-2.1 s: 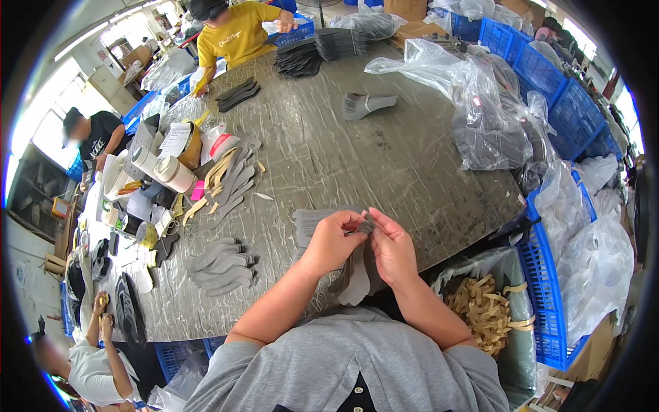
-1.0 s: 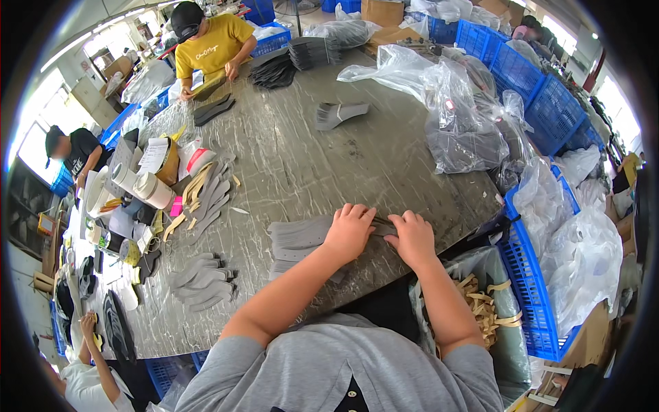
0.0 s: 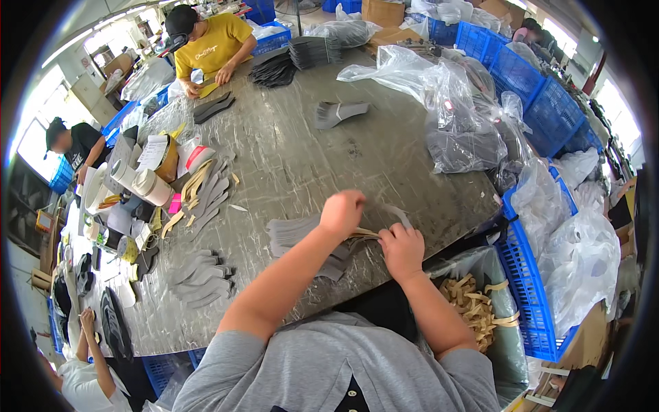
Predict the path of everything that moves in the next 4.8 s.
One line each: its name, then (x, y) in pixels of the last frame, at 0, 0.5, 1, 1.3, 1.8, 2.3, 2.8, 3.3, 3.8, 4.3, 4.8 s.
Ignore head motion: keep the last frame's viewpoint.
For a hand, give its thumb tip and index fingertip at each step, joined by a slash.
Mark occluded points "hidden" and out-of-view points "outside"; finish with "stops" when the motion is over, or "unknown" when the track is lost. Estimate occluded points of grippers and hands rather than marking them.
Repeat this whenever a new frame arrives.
bunch of gray strips with tan backing: (373, 235) (374, 235) (371, 238) (371, 237) (374, 237) (369, 233) (379, 233) (378, 232) (379, 235) (390, 237) (390, 236)
left hand: (359, 204)/(359, 198) (361, 221)/(360, 217) (352, 202)/(349, 202) (363, 230)/(364, 227) (363, 239)/(364, 237) (316, 190)/(318, 189) (359, 233)/(364, 222) (364, 233)/(367, 221) (375, 223)/(375, 212) (371, 241)/(377, 223) (378, 243)/(389, 218)
right hand: (381, 242)/(383, 238) (382, 242)/(383, 238) (381, 243)/(382, 240) (381, 243)/(382, 238) (380, 243)/(382, 236) (381, 240)/(383, 235) (391, 242)/(392, 237) (386, 242)/(386, 225) (382, 240)/(384, 221) (398, 246)/(402, 227) (391, 243)/(394, 220)

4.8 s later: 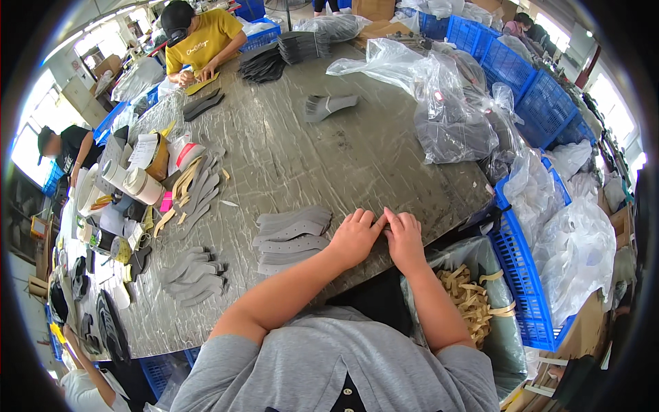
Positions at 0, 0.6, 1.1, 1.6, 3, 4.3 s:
bunch of gray strips with tan backing: (382, 228) (375, 225) (325, 208) (261, 251) (257, 282) hidden
left hand: (370, 235)/(380, 210) (363, 225)/(367, 209) (317, 176)/(311, 176) (224, 204)/(236, 208) (285, 264)/(287, 238) (237, 272)/(234, 271)
right hand: (383, 235)/(385, 211) (387, 232)/(389, 223) (341, 229)/(340, 219) (290, 289)/(293, 258) (290, 253)/(293, 255) (347, 247)/(353, 241)

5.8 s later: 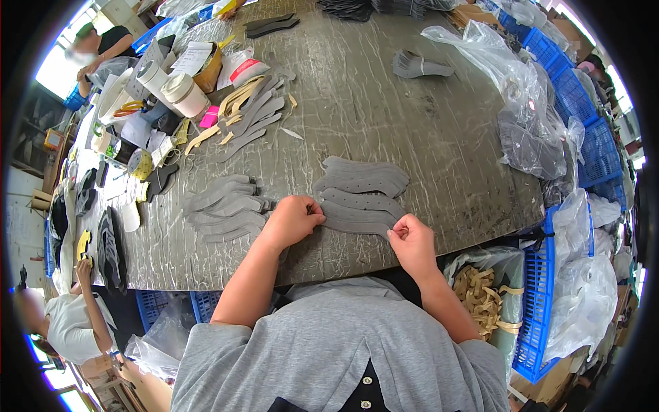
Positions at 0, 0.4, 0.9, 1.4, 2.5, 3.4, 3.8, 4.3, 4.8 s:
curved gray adhesive strip: (356, 226) (353, 225) (253, 226) (238, 193) stops
curved gray adhesive strip: hidden hidden hidden hidden (344, 254) (362, 228) (360, 227) (359, 226) (356, 224)
perforated gray shoe panel: (357, 221) (357, 221) (253, 225) (238, 191) stops
left hand: (321, 219)/(317, 218) (324, 216)/(316, 213) (224, 232)/(216, 223) (246, 207)/(234, 195) (350, 211)/(357, 212) (323, 225)/(318, 222) stops
right hand: (390, 232)/(395, 231) (382, 243)/(364, 229) (385, 230)/(382, 215) (366, 223)/(358, 207) (372, 227)/(370, 230) (397, 229)/(405, 225) (395, 231)/(402, 228) (394, 231)/(400, 226) (381, 242)/(362, 226)

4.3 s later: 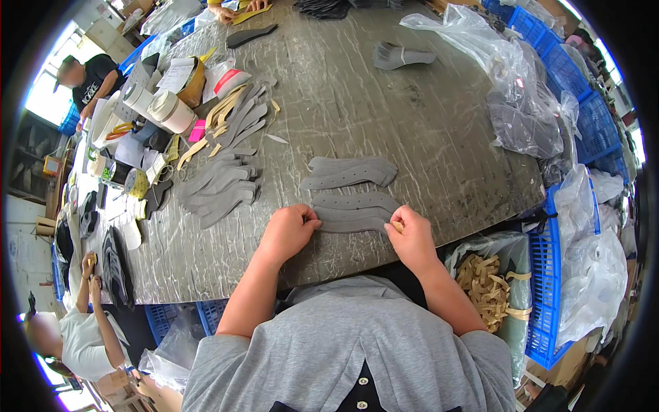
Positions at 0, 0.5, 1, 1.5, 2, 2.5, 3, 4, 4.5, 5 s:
bunch of gray strips with tan backing: hidden hidden hidden (292, 248) (301, 250) (312, 253) (304, 241) hidden hidden hidden
curved gray adhesive strip: (352, 225) (349, 222) (274, 191) (231, 202) stops
curved gray adhesive strip: hidden hidden hidden hidden hidden hidden (359, 264) (349, 219) (350, 219) (344, 216)
perforated gray shoe panel: (353, 218) (353, 218) (274, 190) (231, 200) stops
left hand: (317, 223)/(311, 220) (318, 222)/(311, 219) (243, 214)/(238, 208) (365, 252)/(343, 193) (373, 261)/(356, 195) (364, 260)/(355, 198) (349, 233)/(354, 225) (310, 219)/(305, 216) stops
right hand: (388, 226)/(394, 221) (376, 239)/(355, 224) (392, 221)/(384, 206) (335, 240)/(335, 232) (341, 247)/(345, 237) (344, 239)/(347, 239) (387, 214)/(380, 212) (383, 218)/(392, 214) (383, 216)/(391, 211) (369, 231)/(345, 220)

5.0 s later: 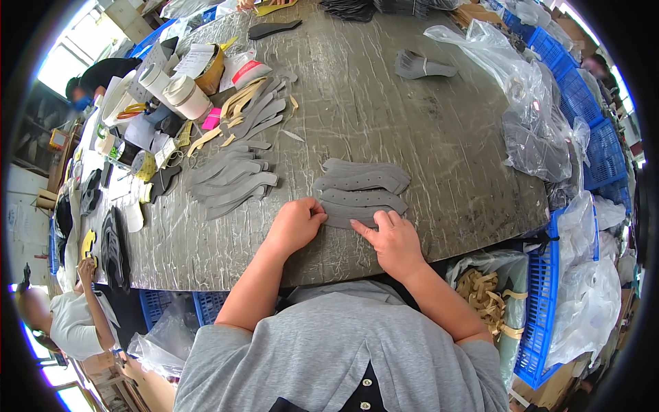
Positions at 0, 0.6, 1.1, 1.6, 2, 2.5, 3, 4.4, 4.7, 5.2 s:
bunch of gray strips with tan backing: hidden hidden hidden (291, 256) (307, 252) (296, 240) hidden hidden hidden hidden
curved gray adhesive strip: (352, 220) (351, 221) (272, 192) (238, 208) (238, 208) (238, 208) (238, 208) (238, 208) (238, 208) hidden
curved gray adhesive strip: hidden hidden hidden hidden hidden (348, 278) (353, 229) (347, 226) (344, 224) (255, 204)
perforated gray shoe panel: (354, 216) (354, 216) (271, 192) (238, 207) (238, 207) (238, 207) (238, 207) (238, 207) (238, 207) hidden
perforated gray shoe panel: hidden hidden (342, 222) (342, 222) (342, 222) (342, 222) (342, 222) (342, 222) (342, 222) (251, 205)
left hand: (323, 217)/(318, 214) (324, 214)/(317, 213) (237, 206)/(231, 203) (362, 262)/(346, 203) (387, 277)/(382, 214) (357, 242)/(357, 232) (308, 234)/(302, 235) (312, 229)/(306, 226) (310, 230)/(304, 228) (223, 214)/(218, 208)
right hand: (376, 238)/(354, 224) (379, 237)/(356, 225) (381, 231)/(376, 211) (354, 248)/(354, 229) (363, 247)/(361, 245) (374, 239)/(369, 241) (405, 232)/(412, 224) (385, 236)/(365, 224) (356, 248)/(340, 235) (377, 234)/(375, 211)

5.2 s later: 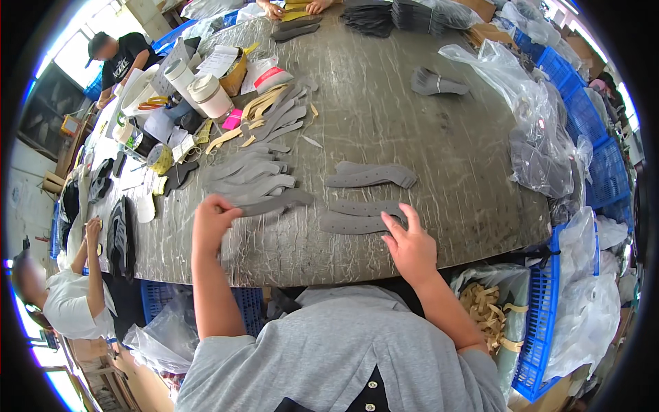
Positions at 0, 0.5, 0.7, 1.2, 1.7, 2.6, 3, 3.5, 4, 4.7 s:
bunch of gray strips with tan backing: hidden (319, 254) (321, 255) hidden hidden hidden hidden hidden (280, 259) (312, 254)
curved gray adhesive strip: hidden hidden hidden (356, 272) (353, 237) (367, 233) (363, 231) (322, 217) (261, 204) (261, 204)
perforated gray shoe panel: (357, 224) (357, 224) (357, 224) (357, 224) (357, 224) (357, 224) (357, 224) (321, 216) (261, 203) (261, 203)
left hand: (239, 211)/(234, 205) (392, 271)/(382, 212) (394, 278)/(390, 217) (362, 237)/(367, 224) (315, 228)/(311, 229) (331, 227)/(324, 225) (332, 227)/(325, 224) (280, 217)/(274, 217) (340, 252)/(315, 195) (386, 282)/(375, 207)
right hand: (387, 240)/(387, 218) (364, 252)/(366, 243) (370, 256)/(373, 249) (383, 237)/(382, 242) (452, 224)/(453, 220) (399, 242)/(407, 238) (393, 249)/(376, 234) (405, 243)/(404, 229) (362, 251)/(359, 238) (369, 252)/(368, 248)

